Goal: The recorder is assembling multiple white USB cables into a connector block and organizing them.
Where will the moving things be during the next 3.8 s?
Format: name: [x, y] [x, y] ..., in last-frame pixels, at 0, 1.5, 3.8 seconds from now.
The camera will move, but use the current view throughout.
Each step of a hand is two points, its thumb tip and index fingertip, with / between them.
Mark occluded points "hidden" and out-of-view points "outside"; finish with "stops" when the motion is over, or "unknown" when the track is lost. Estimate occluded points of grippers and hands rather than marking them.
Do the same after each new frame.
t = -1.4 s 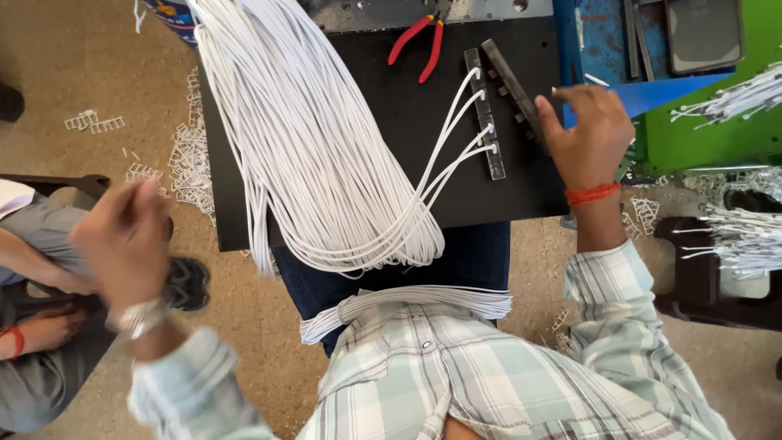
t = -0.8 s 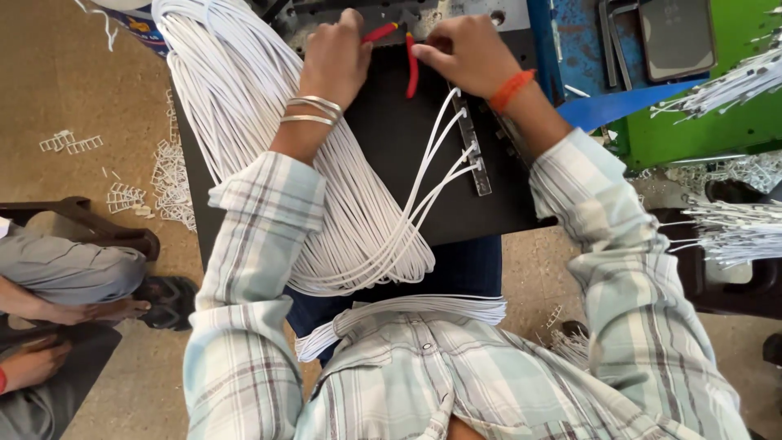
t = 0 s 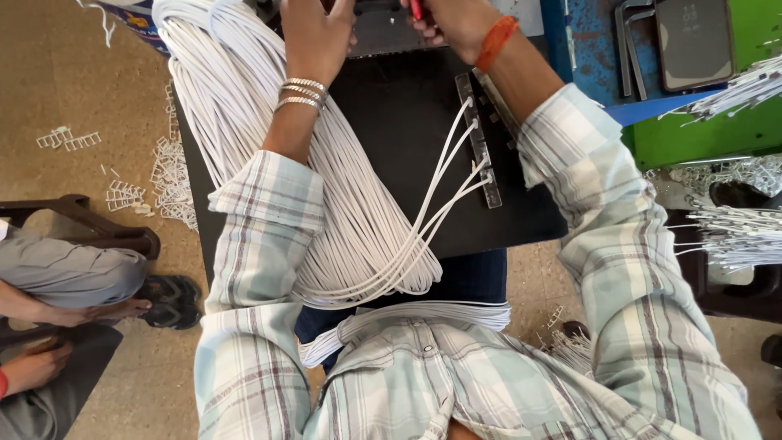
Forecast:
red-handled cutting pliers: [414, 10] [431, 64] [442, 89]
bunch of four white USB cables: [430, 208] [430, 208] [393, 71]
left hand: outside/[348, 16] [413, 45]/[399, 71] outside
right hand: outside/[410, 15] [530, 81]/[518, 91] unknown

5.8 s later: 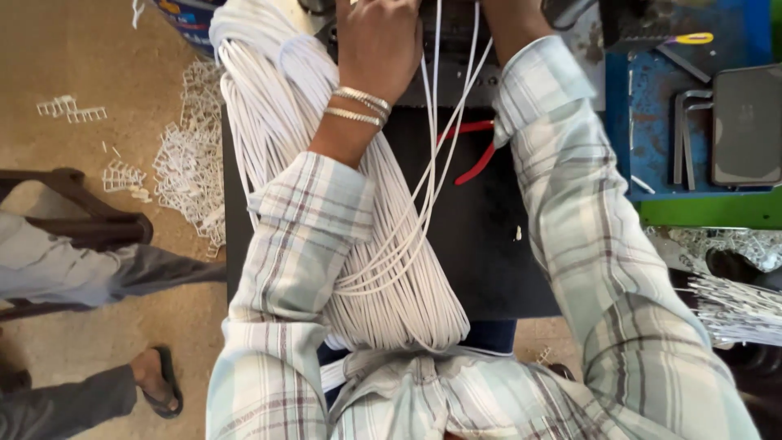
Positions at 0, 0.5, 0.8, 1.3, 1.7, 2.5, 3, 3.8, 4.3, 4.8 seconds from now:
slotted metal connector bar: [556, 193] [556, 193] [556, 193] [556, 193] [556, 193] [557, 203] [551, 225] [556, 238] [569, 264] [569, 264]
bunch of four white USB cables: [442, 116] [430, 154] [423, 172] stops
bunch of four white USB cables: hidden hidden hidden hidden hidden hidden [315, 366] [318, 379] [402, 414] [503, 336]

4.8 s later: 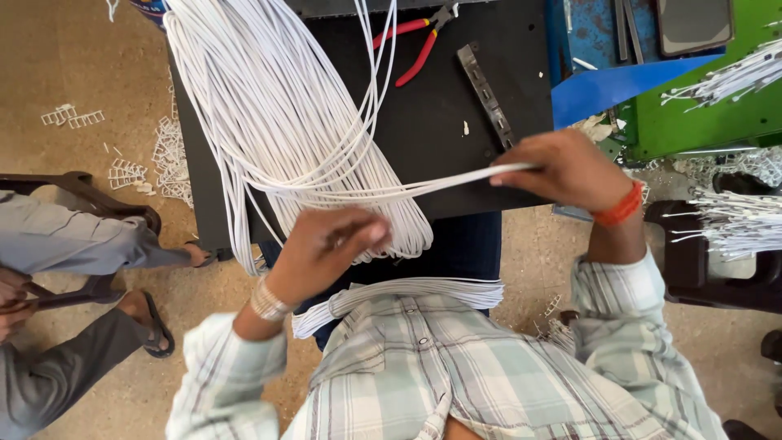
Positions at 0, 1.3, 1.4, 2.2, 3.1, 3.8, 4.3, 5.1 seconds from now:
slotted metal connector bar: [486, 98] [508, 109] [510, 110] [511, 104] [489, 69] [511, 115] [485, 46] [482, 39]
bunch of four white USB cables: [440, 185] [500, 189] [505, 199] [499, 201] [492, 195] [483, 204] [488, 197] [448, 200]
left hand: [383, 232]/[393, 224] [539, 63]/[549, 60] [519, 30]/[526, 21] [488, 46]/[484, 44] [560, 127]/[563, 113] [501, 78]/[492, 79] [577, 100]/[574, 94] [511, 106]/[503, 104]
right hand: [501, 194]/[494, 173] [536, 137]/[515, 140] [569, 142]/[539, 149] [556, 151]/[527, 154] [542, 153]/[526, 134] [551, 149]/[524, 140] [542, 143]/[531, 120] [562, 145]/[517, 140]

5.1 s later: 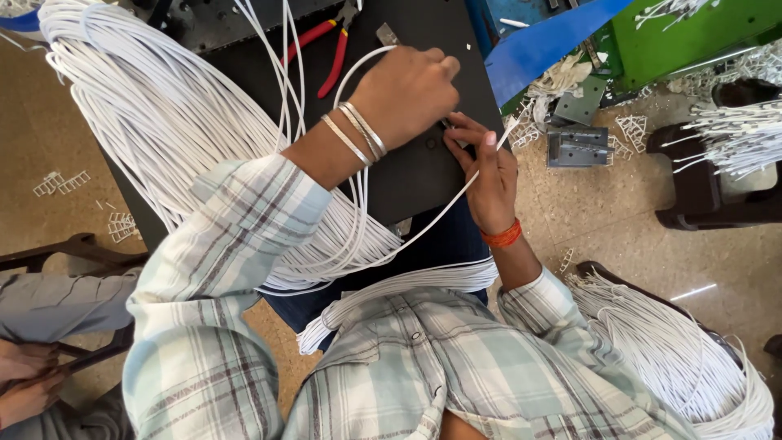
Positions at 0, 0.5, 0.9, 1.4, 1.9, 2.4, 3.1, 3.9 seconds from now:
slotted metal connector bar: [391, 40] [396, 38] [451, 128] [406, 60] [398, 46] [419, 90] [436, 106] [436, 106]
bunch of four white USB cables: [291, 88] [291, 88] [291, 88] [291, 88] [291, 88] [291, 88] [253, 83] [235, 83]
bunch of four white USB cables: [397, 214] [398, 215] [394, 203] [362, 210] [365, 211] [374, 174] stops
left hand: [436, 104]/[428, 104] [452, 104]/[441, 101] [477, 76]/[493, 58] [437, 117]/[431, 120] [454, 122]/[446, 114] [289, 56]/[259, 58] [286, 30]/[288, 12] [278, 28]/[286, 18]
right hand: [495, 136]/[453, 137] [486, 135]/[450, 137] [451, 152]/[466, 110] [442, 158]/[475, 102] [448, 149]/[472, 99] [434, 146]/[446, 124] [441, 43]/[440, 32] [600, 43]/[607, 34]

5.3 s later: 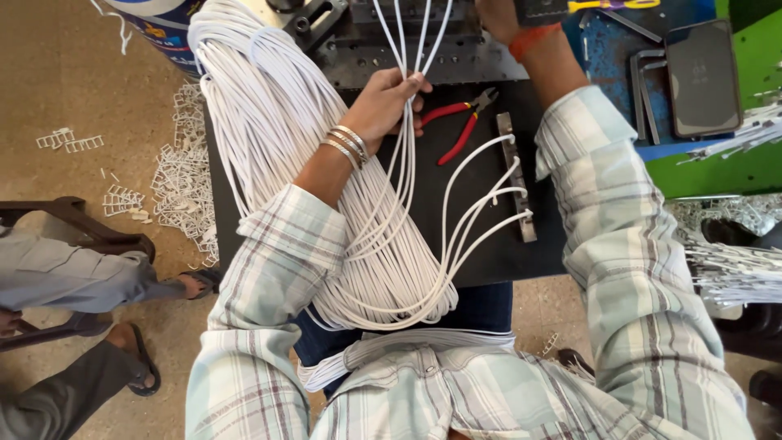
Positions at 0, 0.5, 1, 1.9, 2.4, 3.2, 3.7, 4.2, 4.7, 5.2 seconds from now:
red-handled cutting pliers: [464, 116] [464, 116] [464, 116] [464, 116] [464, 116] [464, 116] [464, 116] [464, 116] [468, 64] [448, 48]
slotted metal connector bar: hidden hidden hidden [465, 69] [472, 88] [564, 103] [549, 127] [542, 96] hidden hidden
bunch of four white USB cables: [408, 122] [410, 115] [426, 141] [460, 196] [390, 217] outside [275, 337] hidden hidden hidden
left hand: [418, 74]/[426, 93] [422, 72]/[429, 92] [385, 33]/[396, 21] [238, 128]/[265, 108] [400, 220]/[421, 242] [129, 417]/[158, 435] [241, 373]/[260, 366] [452, 135]/[441, 110] [409, 54]/[395, 44] [411, 22]/[416, 48]

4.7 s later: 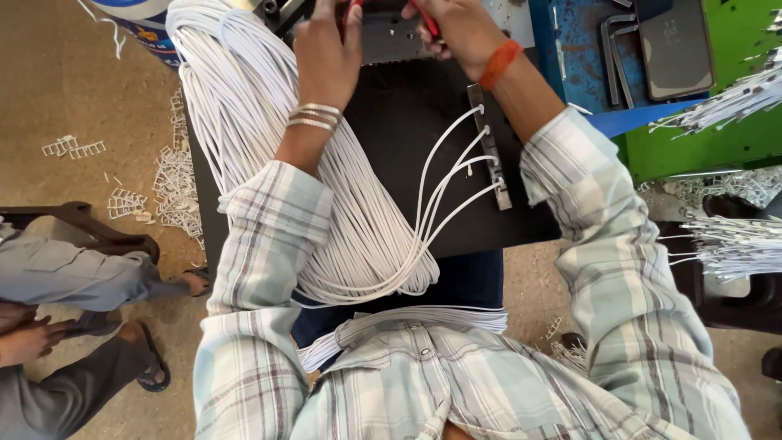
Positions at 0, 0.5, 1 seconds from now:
red-handled cutting pliers: [415, 12] [399, 4] [394, 12]
left hand: [358, 6]/outside outside/[372, 7] outside/[369, 11]
right hand: outside/[411, 22] outside/[388, 2] outside/[382, 5]

